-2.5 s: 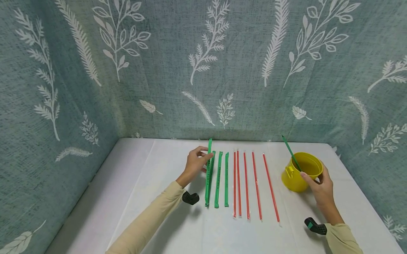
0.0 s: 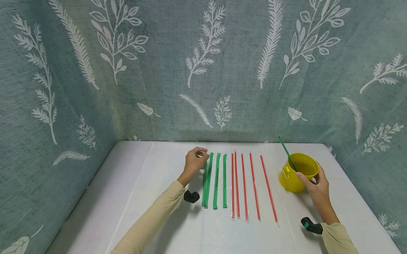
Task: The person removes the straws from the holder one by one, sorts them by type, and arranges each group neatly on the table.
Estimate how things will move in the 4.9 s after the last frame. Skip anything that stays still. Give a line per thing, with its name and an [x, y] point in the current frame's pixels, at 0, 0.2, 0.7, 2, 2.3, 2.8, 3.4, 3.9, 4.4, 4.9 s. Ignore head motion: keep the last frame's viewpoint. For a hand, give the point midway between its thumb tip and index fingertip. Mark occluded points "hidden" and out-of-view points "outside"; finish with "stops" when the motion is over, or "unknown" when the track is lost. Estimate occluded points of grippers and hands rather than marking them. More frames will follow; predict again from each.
green wrapped straw: [291, 159] [291, 159] [291, 159] [291, 159] [291, 159] [291, 159] [293, 158] [292, 156] [287, 151] [284, 145]
left hand: [204, 153] [210, 150] [224, 144] [263, 142] [272, 143] [281, 147] [283, 148] [283, 146] [278, 138] [273, 132]

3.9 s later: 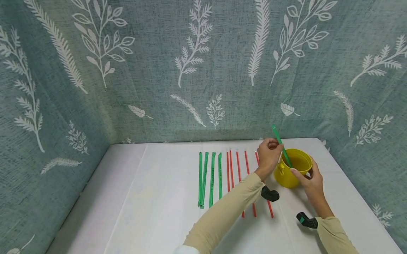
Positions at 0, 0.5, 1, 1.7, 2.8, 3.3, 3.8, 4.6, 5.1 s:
green wrapped straw: [285, 152] [280, 148] [276, 142] [266, 133] [246, 147] [238, 153] [231, 156] [221, 165] [212, 171]
left hand: [276, 142] [270, 135] [265, 130] [254, 121] [235, 132] [226, 135] [221, 139] [213, 145] [205, 151]

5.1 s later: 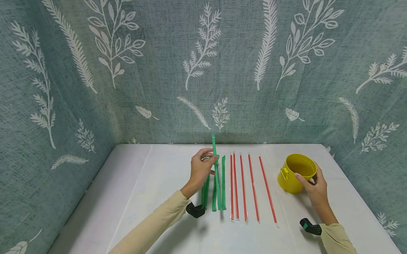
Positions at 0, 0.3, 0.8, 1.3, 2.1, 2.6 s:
green wrapped straw: [217, 173] [211, 174] [206, 177] [202, 178] [195, 179] [196, 181]
left hand: [210, 152] [204, 154] [201, 157] [197, 158] [191, 161] [192, 164]

